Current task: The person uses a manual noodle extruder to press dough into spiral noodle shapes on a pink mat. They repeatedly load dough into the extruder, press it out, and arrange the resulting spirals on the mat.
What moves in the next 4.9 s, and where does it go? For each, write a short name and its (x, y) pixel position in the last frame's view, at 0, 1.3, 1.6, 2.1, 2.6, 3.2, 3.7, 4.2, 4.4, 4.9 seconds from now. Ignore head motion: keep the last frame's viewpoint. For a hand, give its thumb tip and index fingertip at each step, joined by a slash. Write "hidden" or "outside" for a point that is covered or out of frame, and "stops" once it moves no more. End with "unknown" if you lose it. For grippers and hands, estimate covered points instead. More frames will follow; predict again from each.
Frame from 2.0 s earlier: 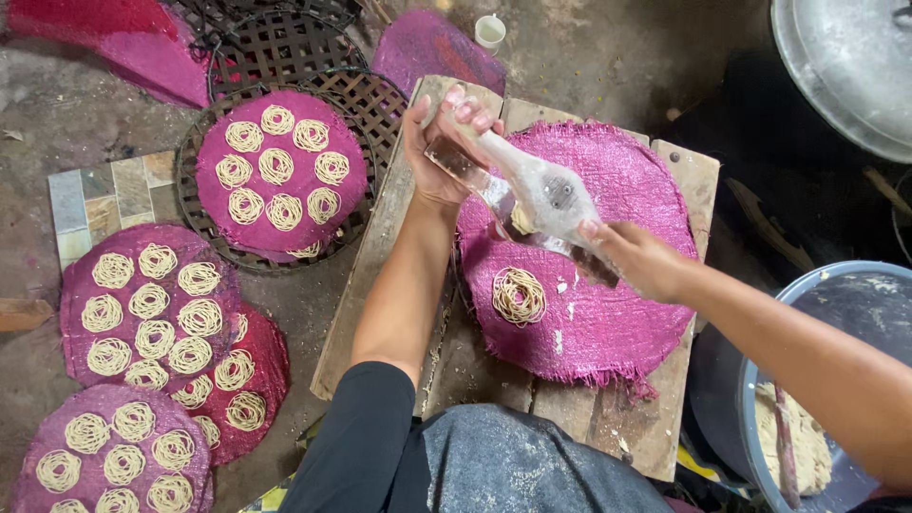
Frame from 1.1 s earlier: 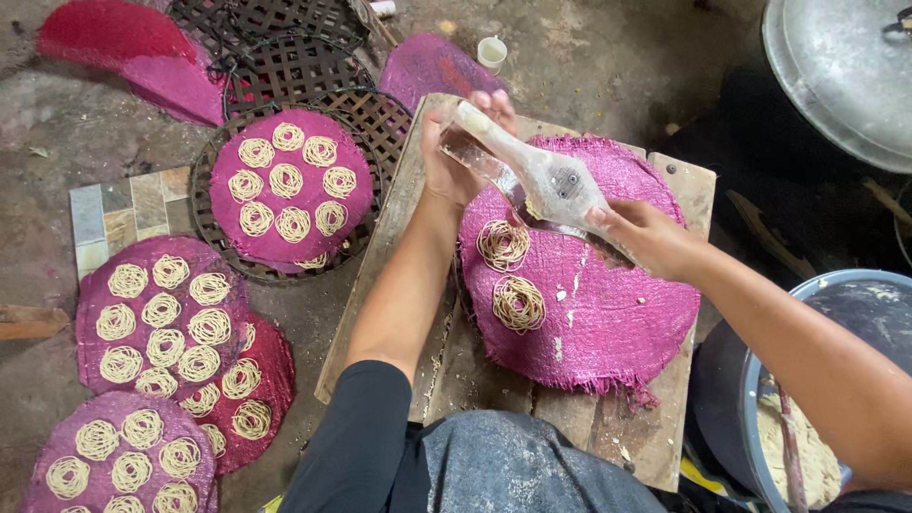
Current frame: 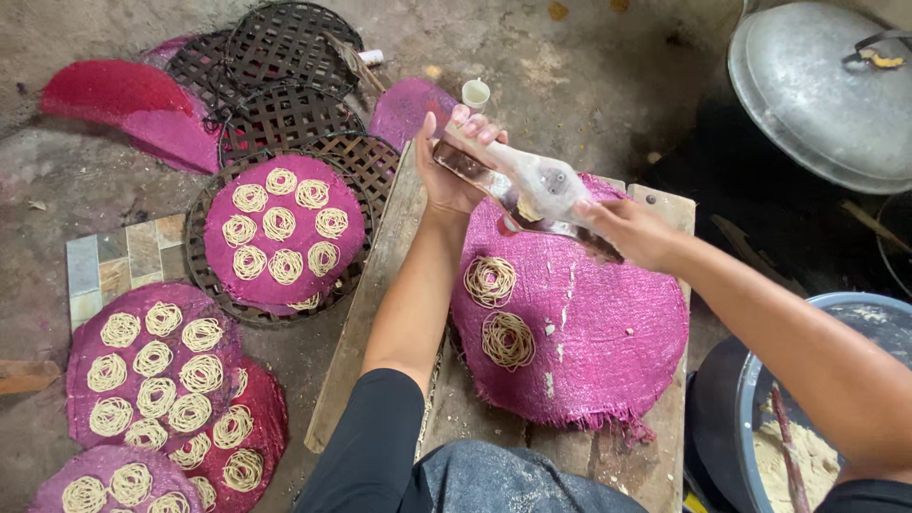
wooden noodle extruder with tube barrel: (530, 208) (544, 183) (609, 188) (761, 339) (911, 471) outside (736, 339) (494, 325) (477, 308) (468, 299)
wooden extruder plunger with white piston: (551, 182) (566, 164) (652, 186) (820, 368) outside outside (763, 377) (515, 305) (492, 291) (480, 282)
round pink woven mat with frayed edge: (570, 299) (570, 299) (570, 299) (570, 299) (570, 299) (556, 303) (562, 302) (557, 328) stops
pale noodle spiral: hidden (511, 234) (521, 246) (523, 257) (673, 271) hidden hidden hidden hidden hidden
left hand: (423, 112)/(454, 123) (498, 159)/(522, 174) (534, 246)/(539, 208) (535, 256)/(532, 238) (688, 286)/(691, 271) (558, 230)/(560, 214) (484, 261)/(483, 245) (409, 249)/(450, 250) (390, 245)/(419, 258) (390, 245)/(416, 256)
right hand: (582, 207)/(587, 237) (595, 190)/(599, 186) (672, 224)/(632, 238) (834, 429)/(744, 374) outside/(862, 486) outside (755, 417)/(707, 362) (548, 319)/(545, 351) (514, 310)/(523, 315) (497, 301)/(508, 293)

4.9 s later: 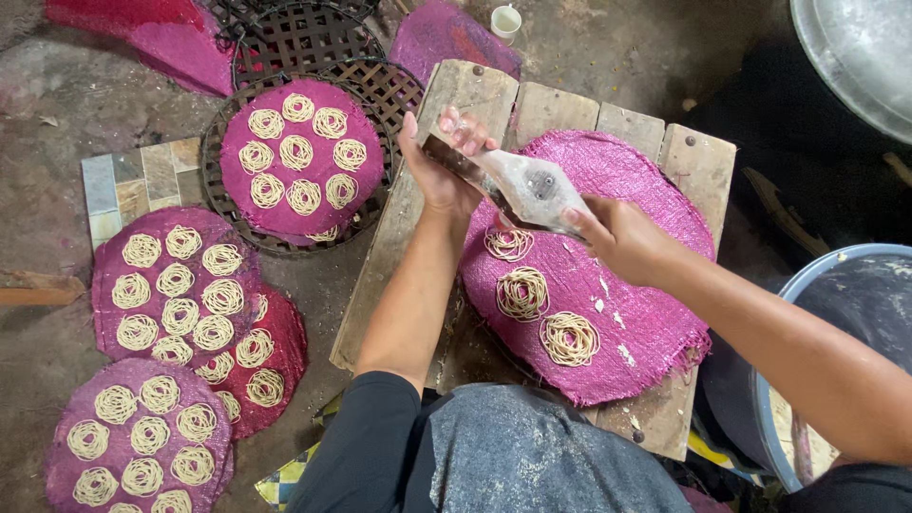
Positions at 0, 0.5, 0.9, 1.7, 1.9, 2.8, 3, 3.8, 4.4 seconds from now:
wooden noodle extruder with tube barrel: (520, 208) (541, 203) (566, 191) (581, 171) (595, 155) (633, 153) (654, 142) (813, 310) (742, 327)
wooden extruder plunger with white piston: (539, 185) (560, 181) (589, 176) (598, 144) (614, 130) (650, 136) (673, 131) (848, 323) (747, 351)
round pink woven mat with frayed edge: (587, 266) (587, 266) (587, 266) (587, 266) (587, 266) (587, 266) (587, 266) (587, 266) (593, 235)
left hand: (413, 124)/(450, 143) (445, 119)/(491, 130) (504, 184)/(518, 200) (482, 62)/(513, 87) (484, 65)/(516, 87) (575, 101)/(603, 141) (584, 128)/(592, 128) (509, 214)/(515, 184) (479, 258)/(461, 248)
right hand: (566, 210)/(570, 206) (588, 205)/(598, 196) (616, 203)/(626, 185) (627, 164)/(629, 166) (643, 149)/(646, 157) (684, 161)/(684, 170) (696, 159)/(690, 172) (833, 381)/(780, 340) (734, 355)/(697, 331)

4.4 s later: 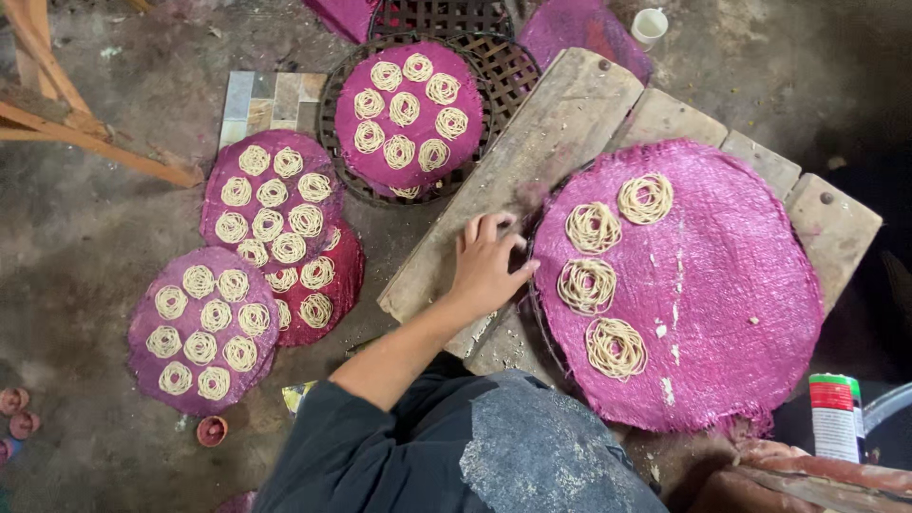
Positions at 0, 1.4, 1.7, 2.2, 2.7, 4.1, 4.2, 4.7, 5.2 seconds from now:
wooden noodle extruder with tube barrel: (844, 465) (551, 482) (576, 296) (616, 322) (621, 310) (645, 286) (643, 269) (833, 310) (911, 388)
wooden extruder plunger with white piston: (841, 497) outside outside (707, 325) (700, 274) (722, 259) (709, 234) outside outside
round pink woven mat with frayed edge: (675, 285) (603, 215) stops
left hand: (532, 267)/(515, 250) (590, 471)/(586, 454) (576, 359)/(621, 340) (611, 366)/(613, 364) (635, 340)/(642, 321) (666, 299)/(668, 273) (665, 279)/(666, 269) (839, 348)/(839, 335) (907, 420)/outside
right hand: (821, 495)/(775, 444) outside outside (809, 463)/(878, 436) (758, 376)/(795, 385) (778, 379)/(764, 350) (882, 433)/(897, 404) (898, 471)/(907, 473) outside

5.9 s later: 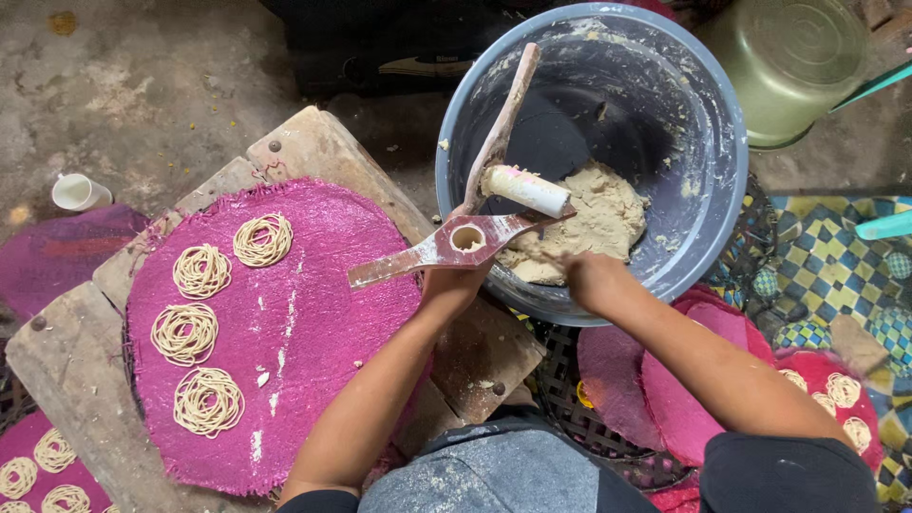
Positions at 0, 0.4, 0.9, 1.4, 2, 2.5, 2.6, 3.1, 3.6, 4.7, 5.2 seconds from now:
wooden noodle extruder with tube barrel: (466, 239) (439, 253) (372, 264) (282, 415) outside outside outside outside outside (66, 507) outside
wooden extruder plunger with white piston: (494, 175) (466, 191) (387, 191) (303, 317) (66, 469) (57, 495) (92, 468) (49, 486) outside (17, 428) outside
reddish wooden dough stick: hidden hidden (521, 238) (424, 387) outside outside outside (113, 507) (160, 447) (454, 258) (485, 308)
small lump of dough: hidden hidden (490, 211) (324, 404) outside outside outside outside outside (65, 506) outside
left hand: (499, 246)/(484, 219) (467, 262)/(455, 234) (412, 275)/(393, 248) (317, 408)/(280, 369) outside/(122, 483) outside/(87, 511) outside/(78, 509) outside outside (126, 486)/(123, 477) outside
right hand: (574, 274)/(574, 270) (497, 260)/(496, 257) (535, 251)/(522, 228) (444, 400)/(425, 385) outside outside outside outside outside/(90, 509) (413, 320)/(414, 298) outside

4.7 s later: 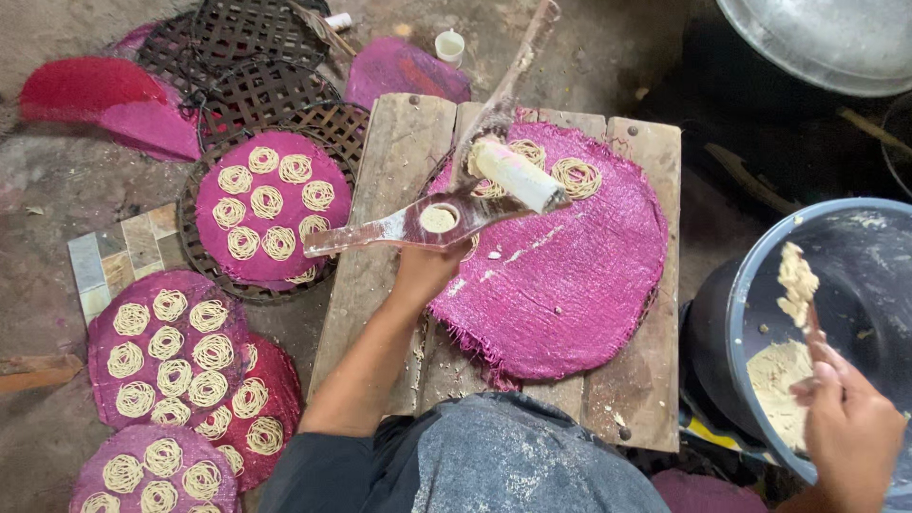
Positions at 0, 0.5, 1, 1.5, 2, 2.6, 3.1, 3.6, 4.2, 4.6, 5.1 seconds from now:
wooden noodle extruder with tube barrel: (439, 221) (513, 343) (480, 342) (484, 310) (482, 293) (494, 266) (526, 253) (515, 244) (511, 182) (529, 182) (553, 185)
wooden extruder plunger with white piston: (482, 150) (643, 335) (501, 343) (526, 278) (505, 265) (514, 241) (549, 239) (545, 214) (527, 160) (543, 164) (572, 175)
reddish wooden dough stick: (818, 342) (794, 396) stops
small lump of dough: (439, 219) (513, 343) hidden hidden hidden hidden hidden hidden hidden hidden hidden
left hand: (477, 246)/(474, 238) (538, 384)/(549, 346) (509, 382)/(516, 354) (362, 203)/(415, 184) (355, 196)/(386, 201) (372, 178)/(405, 183) (454, 253)/(465, 237) (399, 134)/(447, 138) (397, 96)/(432, 111) (412, 97)/(443, 107) (501, 152)/(522, 171)
right hand: (816, 357)/(823, 341) (659, 342)/(658, 260) (534, 363)/(529, 296) (576, 287)/(549, 335) (535, 280)/(555, 314) (547, 260)/(565, 289) (575, 265)/(572, 261) (588, 232)/(583, 249) (556, 178)/(573, 194) (572, 180)/(588, 197) (598, 194)/(602, 189)

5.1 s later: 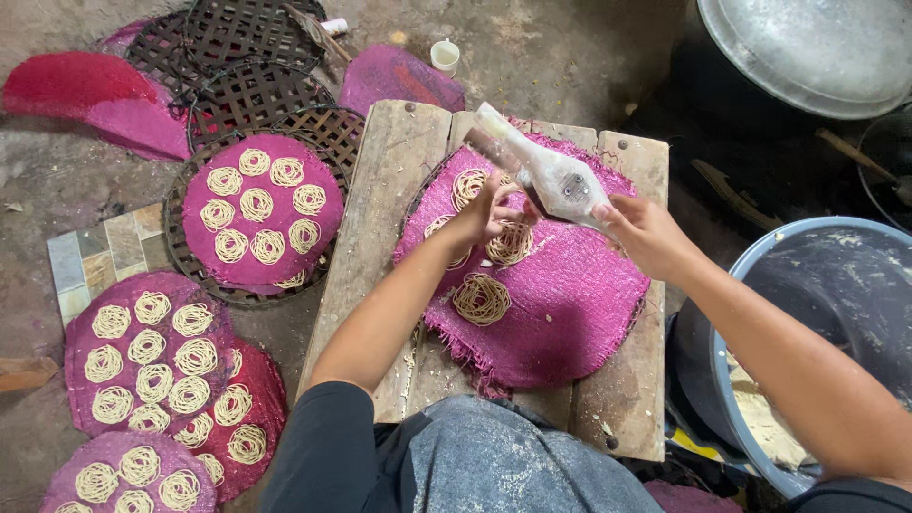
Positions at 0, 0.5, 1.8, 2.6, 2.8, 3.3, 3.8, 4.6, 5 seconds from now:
wooden noodle extruder with tube barrel: (553, 197) (550, 307) (594, 274) (701, 305) (713, 307) (736, 314) (720, 322) (662, 423) (824, 383)
wooden extruder plunger with white piston: (571, 187) (575, 284) (610, 265) (731, 317) (727, 330) (759, 334) (750, 332) outside outside
round pink woven mat with frayed edge: (523, 259) (523, 259) (523, 259) (523, 259) (523, 259) (541, 215) (541, 247) stops
left hand: (501, 162)/(521, 182) (435, 192)/(478, 209) (524, 211)/(555, 230) (444, 275)/(434, 252) (443, 298)/(427, 293) (448, 201)/(432, 164) (552, 237)/(541, 138) (677, 397)/(669, 397) (810, 392)/(841, 416)
right hand: (599, 207)/(601, 202) (615, 299)/(612, 344) (644, 285)/(639, 285) (716, 349)/(685, 310) (725, 355)/(688, 297) (756, 366)/(732, 301) (710, 372)/(677, 347) outside outside

